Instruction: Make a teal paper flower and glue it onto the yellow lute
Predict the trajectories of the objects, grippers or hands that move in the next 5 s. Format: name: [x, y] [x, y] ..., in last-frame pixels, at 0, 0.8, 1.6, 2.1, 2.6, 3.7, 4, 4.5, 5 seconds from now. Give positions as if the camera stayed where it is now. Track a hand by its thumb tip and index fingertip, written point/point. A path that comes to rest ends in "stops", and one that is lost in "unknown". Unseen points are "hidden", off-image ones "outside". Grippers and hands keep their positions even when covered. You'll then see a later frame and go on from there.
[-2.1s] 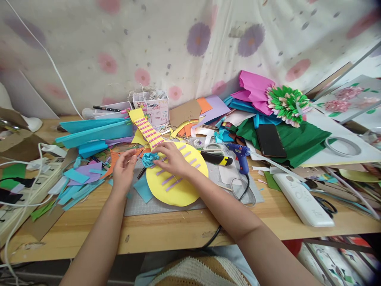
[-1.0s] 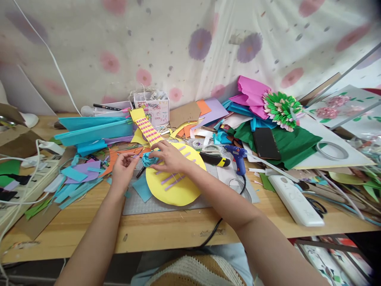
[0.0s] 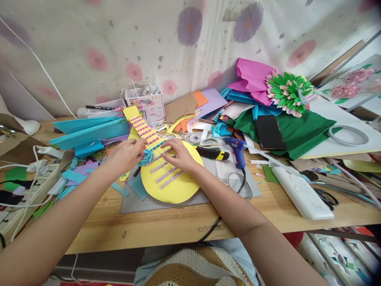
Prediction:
yellow paper lute with teal flower: [164, 163] [164, 163] [164, 163] [164, 163] [164, 163] [165, 160] [164, 160] [165, 151] [151, 165]
left hand: [140, 155]/[147, 146] [142, 155]/[147, 149] [141, 155]/[147, 149] [142, 153]/[147, 149] [139, 150]/[145, 143] [123, 158]/[127, 148] [136, 175]/[135, 160] [140, 165]/[137, 146] [127, 168]/[128, 156]
right hand: [163, 154]/[162, 150] [165, 154]/[162, 150] [169, 154]/[163, 150] [170, 155]/[163, 150] [171, 154]/[163, 149] [185, 141]/[180, 136] [184, 138]/[183, 146] [191, 132]/[189, 137] [176, 141]/[176, 147]

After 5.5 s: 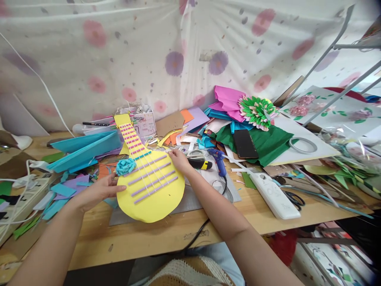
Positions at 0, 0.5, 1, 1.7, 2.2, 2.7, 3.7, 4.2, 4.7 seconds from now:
yellow paper lute with teal flower: [145, 174] [137, 179] [143, 161] [166, 124] [166, 117] stops
left hand: [128, 190]/[131, 173] [115, 198]/[123, 182] [115, 164]/[115, 163] [132, 170]/[131, 166] [137, 171]/[133, 170] [128, 163]/[129, 164] [126, 162]/[127, 166] [128, 159]/[130, 169] [132, 167]/[129, 163]
right hand: [169, 152]/[170, 157] [161, 156]/[161, 160] [168, 153]/[167, 152] [189, 132]/[189, 132] [186, 123]/[184, 121] [185, 123]/[183, 122] [181, 125]/[184, 119] [172, 157]/[170, 158] [178, 165]/[176, 166]

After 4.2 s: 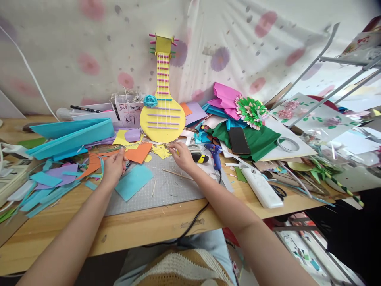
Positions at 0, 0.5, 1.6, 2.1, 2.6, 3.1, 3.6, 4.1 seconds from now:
folded lavender paper: [114, 138] [114, 138] [122, 137] [106, 115] [101, 107] [151, 154] [108, 119] [83, 144]
yellow paper offcut: [122, 139] [122, 139] [122, 139] [104, 139] [103, 140] [132, 132] [79, 108] [56, 162]
left hand: [124, 148]/[126, 159] [128, 157]/[124, 154] [124, 131]/[121, 132] [96, 109]/[93, 110] [93, 103]/[85, 94] [143, 173]/[147, 178] [116, 139]/[117, 141] [115, 147]/[112, 149]
right hand: [171, 149]/[168, 150] [176, 157]/[173, 158] [177, 161]/[173, 159] [177, 161]/[173, 160] [177, 160]/[173, 160] [166, 163]/[164, 158] [168, 166]/[165, 164] [168, 167]/[165, 165]

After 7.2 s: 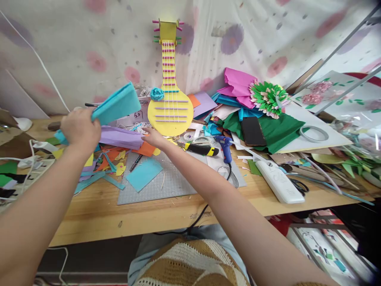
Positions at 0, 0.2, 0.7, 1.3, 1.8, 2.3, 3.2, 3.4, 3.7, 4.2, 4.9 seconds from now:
folded teal paper: [107, 110] [140, 134] [170, 157] [164, 161] [169, 161] [170, 155] [134, 142] [120, 139] [119, 136] [111, 131] [107, 134]
left hand: [97, 117]/[95, 111] [135, 139]/[138, 129] [162, 170]/[166, 154] [158, 161]/[157, 142] [173, 158]/[173, 157] [172, 152]/[175, 149] [131, 140]/[131, 139] [119, 141]/[118, 139] [124, 138]/[122, 136] [128, 126]/[130, 128] [135, 135]/[126, 127]
right hand: [141, 139]/[140, 130] [164, 130]/[163, 128] [190, 149]/[185, 138] [184, 153]/[186, 136] [175, 155]/[182, 135] [179, 157]/[171, 151] [167, 153]/[165, 147] [158, 152]/[158, 146] [151, 155]/[151, 153] [165, 164]/[161, 164] [273, 180]/[265, 188]

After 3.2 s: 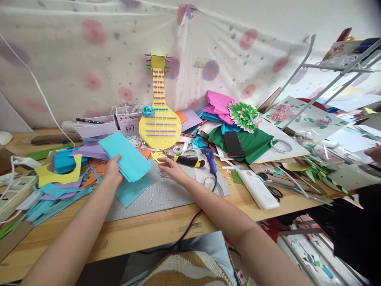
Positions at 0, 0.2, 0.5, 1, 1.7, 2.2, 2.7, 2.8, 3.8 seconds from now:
folded teal paper: [125, 156] [110, 153] [110, 151] [102, 146] [99, 149] [101, 147] [106, 147] stops
left hand: [122, 154]/[122, 153] [109, 156]/[108, 153] [115, 152]/[112, 151] [119, 141]/[122, 142] [126, 149]/[118, 142] [134, 148]/[127, 142] [132, 149]/[127, 143] [135, 149]/[130, 143] [139, 152]/[135, 145]
right hand: [157, 166]/[156, 160] [148, 165]/[149, 160] [142, 169]/[141, 167] [155, 177]/[151, 178] [241, 188]/[238, 195] [226, 125]/[223, 124] [216, 110]/[216, 107] [219, 106]/[217, 102] unknown

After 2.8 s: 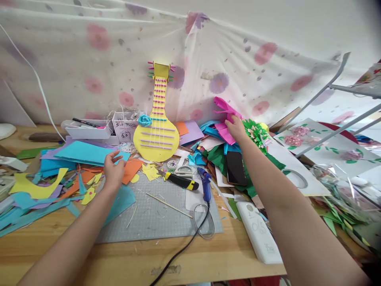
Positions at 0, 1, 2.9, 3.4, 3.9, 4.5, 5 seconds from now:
large pink paper sheet: [227, 119] hidden [79, 195] [121, 199] [120, 204] [124, 204] [123, 206]

